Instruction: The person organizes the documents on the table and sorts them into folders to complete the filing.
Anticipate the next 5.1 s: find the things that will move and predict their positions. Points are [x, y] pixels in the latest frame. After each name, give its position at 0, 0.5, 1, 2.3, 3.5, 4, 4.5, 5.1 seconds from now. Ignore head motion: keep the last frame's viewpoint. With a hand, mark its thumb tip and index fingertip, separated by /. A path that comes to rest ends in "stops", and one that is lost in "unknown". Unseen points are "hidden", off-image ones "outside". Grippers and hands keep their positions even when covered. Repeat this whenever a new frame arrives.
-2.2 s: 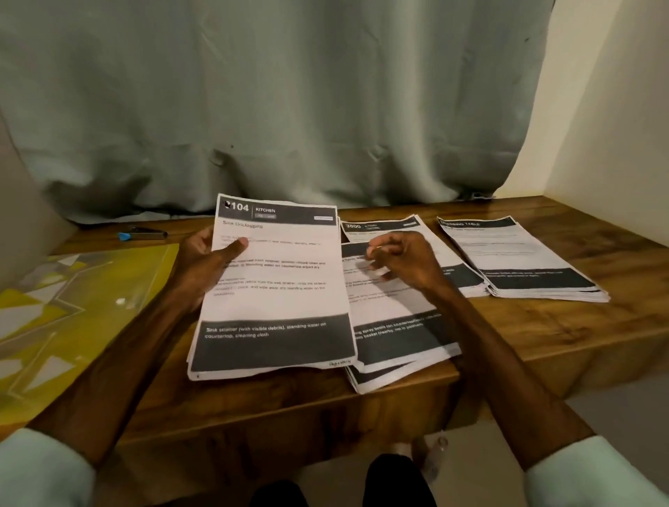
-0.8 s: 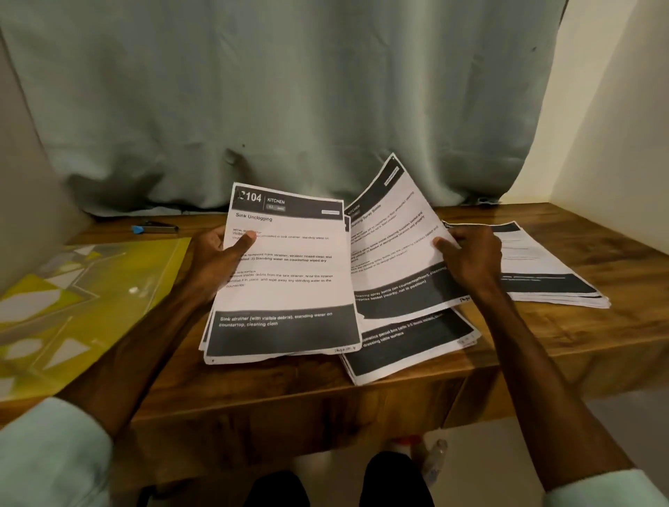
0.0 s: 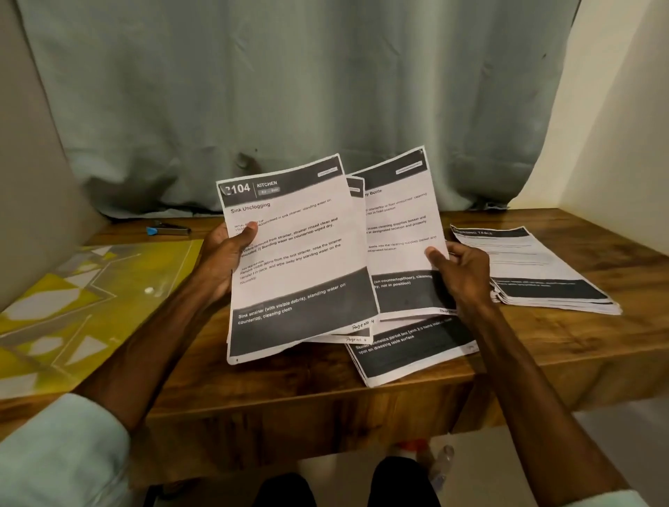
bundle of printed sheets: [297, 259] [303, 260] [303, 259] [293, 262] [294, 268] [291, 278] stops
printed sheet about spray bottle: [389, 235] [385, 239] [386, 239] [455, 210] [340, 286] [297, 288] stops
dressing table sheet with purple stamps: [402, 332] [402, 332] [402, 332] [402, 332] [402, 332] [402, 332] [405, 296] [416, 275]
left hand: [258, 229]/[259, 219] [258, 229]/[261, 220] [258, 229]/[261, 219] [250, 228]/[263, 225] [250, 225]/[243, 212] [253, 228]/[251, 224] stops
right hand: [431, 252]/[433, 244] [410, 254]/[410, 247] [405, 256]/[406, 251] [480, 244]/[483, 243] [349, 265]/[347, 256] [421, 269]/[428, 266] [418, 289]/[433, 280] [444, 271]/[447, 268]

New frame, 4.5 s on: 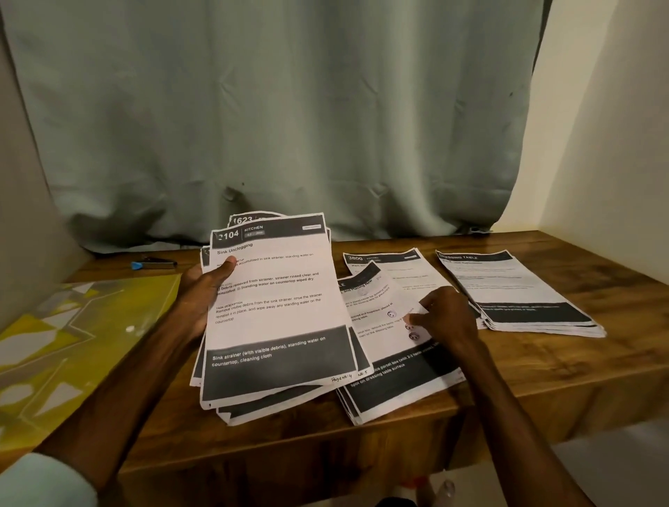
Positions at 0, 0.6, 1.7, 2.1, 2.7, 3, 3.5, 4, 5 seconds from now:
bundle of printed sheets: [276, 312] [275, 312] [286, 324] [277, 319] [274, 313] [275, 311] [280, 309] [277, 307] [279, 304]
dressing table sheet with purple stamps: [385, 335] [396, 312] [413, 294] [408, 282] [399, 284] [396, 287] [422, 251] [408, 273] [408, 273]
printed kitchen sheet 2762: hidden [384, 405] [384, 405] [384, 405] [384, 405] [384, 405] [384, 405] [384, 405] [368, 351]
left hand: [238, 262]/[238, 258] [236, 261]/[236, 256] [262, 272]/[266, 266] [251, 270]/[254, 262] [244, 268]/[244, 263] stops
right hand: [406, 318]/[420, 308] [430, 299]/[433, 296] [412, 305]/[411, 296] [421, 305]/[423, 295] [425, 302]/[428, 291] [425, 303]/[428, 293] [460, 253]/[472, 245] [416, 279]/[419, 276] [411, 352]/[410, 343]

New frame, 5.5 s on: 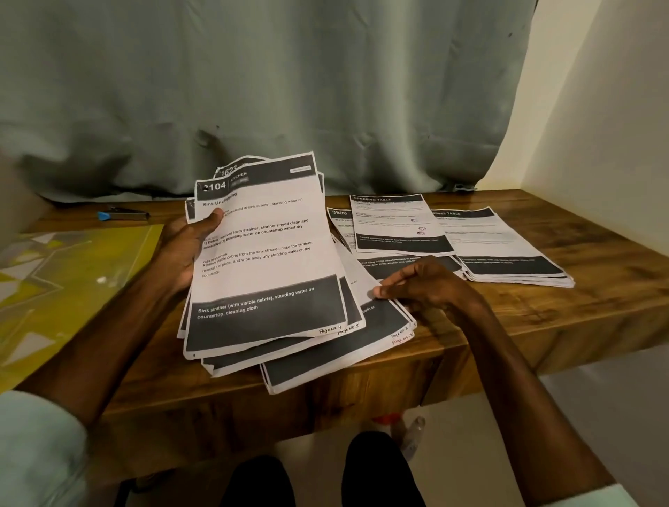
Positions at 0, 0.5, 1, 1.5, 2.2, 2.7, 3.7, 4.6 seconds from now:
bundle of printed sheets: [263, 256] [266, 255] [267, 256] [266, 258] [261, 271] [263, 288] [268, 273] [268, 270]
printed kitchen sheet 2762: [340, 312] [341, 306] [343, 303] [358, 285] [405, 185] [270, 244] [265, 251] [266, 249]
dressing table sheet about lotion: hidden hidden hidden [329, 317] [329, 317] [329, 317] [329, 317] [340, 287]
right hand: [375, 293]/[380, 289] [378, 294]/[384, 289] [365, 288]/[376, 283] [371, 257]/[378, 258] [424, 217]/[432, 217] [320, 246]/[323, 236] [361, 300]/[374, 292] [363, 266]/[369, 266]

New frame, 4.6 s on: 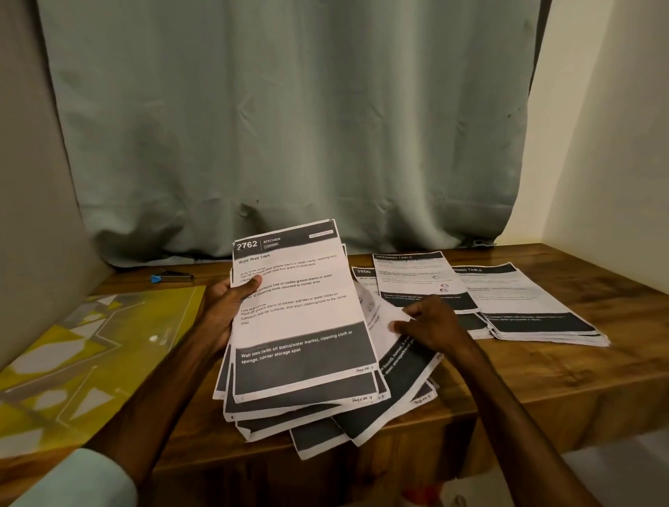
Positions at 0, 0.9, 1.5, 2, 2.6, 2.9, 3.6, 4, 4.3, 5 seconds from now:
bundle of printed sheets: [299, 329] [296, 345] [299, 340] [298, 336] [297, 336] [297, 336] [286, 337] [291, 342] [289, 338] [286, 334]
printed kitchen sheet 2762: [298, 309] [307, 399] [309, 404] [305, 398] [305, 398] [304, 407] [293, 391] [294, 399] [296, 386] [296, 382]
dressing table sheet about lotion: [376, 355] [285, 314] [296, 325] [297, 323] [292, 326] [294, 324] [287, 313] [292, 320] [288, 316] [280, 315]
printed kitchen sheet 1670: [324, 437] [324, 437] [324, 437] [362, 376] [378, 355] [385, 357] [411, 285] [413, 277] [404, 266] [390, 280]
left hand: [264, 283]/[261, 276] [252, 280]/[269, 286] [266, 296]/[270, 284] [263, 298]/[269, 283] [264, 296]/[267, 286] [265, 294]/[268, 286] [253, 288]/[256, 279] [249, 285]/[255, 282] [237, 279]/[247, 278] [232, 282]/[239, 280]
right hand: [389, 325]/[394, 325] [341, 316]/[340, 306] [382, 323]/[386, 329] [390, 371]/[405, 364] [408, 322]/[407, 320] [390, 329]/[395, 327] [463, 298]/[469, 292] [458, 300]/[465, 297] [447, 288]/[455, 285] [436, 301]/[442, 298]

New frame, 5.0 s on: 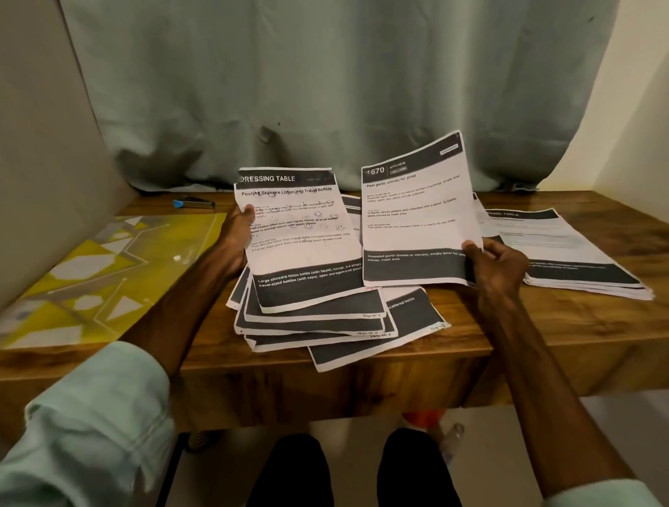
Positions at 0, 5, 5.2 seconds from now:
printed kitchen sheet 1670: [418, 214] [395, 213] [364, 235]
right hand: [465, 239]/[472, 237] [453, 236]/[455, 227] [421, 243]/[419, 234]

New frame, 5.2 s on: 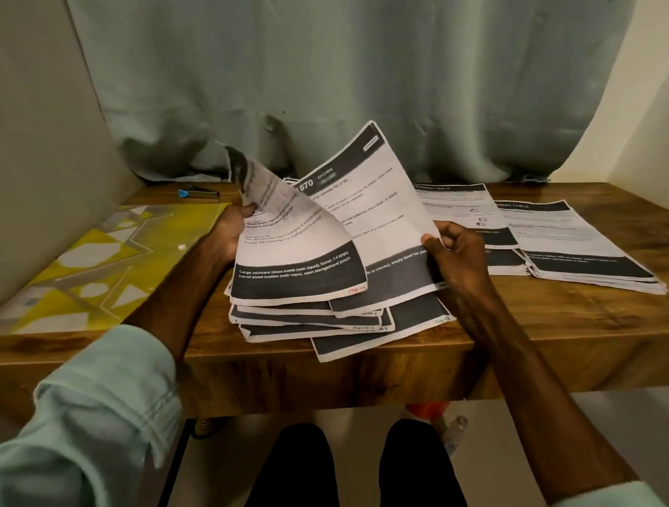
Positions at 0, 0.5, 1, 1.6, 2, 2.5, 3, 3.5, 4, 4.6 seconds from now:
bundle of printed sheets: [301, 263] [308, 254] [305, 254] [301, 252] [292, 233] [286, 238] [280, 233] [297, 238] [299, 243] [329, 227]
dressing table sheet about lotion: [293, 235] [302, 237] [304, 238] [299, 236] [284, 221] [281, 224] [275, 218] [291, 220] [296, 226] [326, 210]
printed kitchen sheet 1670: [368, 225] [355, 248] [315, 254] hidden hidden hidden hidden hidden hidden hidden
printed sheet with dark bands: [382, 319] [382, 319] [382, 319] [382, 319] [382, 319] [393, 274] [416, 177] [385, 184] [393, 203] [434, 220]
left hand: [260, 211]/[277, 214] [264, 207]/[274, 210] [279, 215]/[274, 209] [274, 213]/[274, 207] [263, 200]/[266, 195] [265, 201]/[265, 196] [253, 194]/[264, 187] [259, 194]/[270, 186] [266, 195]/[275, 188] [295, 168]/[296, 161]
right hand: [426, 234]/[424, 224] [374, 250]/[375, 242] [350, 263]/[346, 250] [405, 249]/[401, 248] [421, 263]/[429, 276] [402, 281]/[414, 274] [437, 228]/[439, 219] [382, 244]/[386, 234] [385, 238]/[376, 236] [371, 209]/[382, 191]

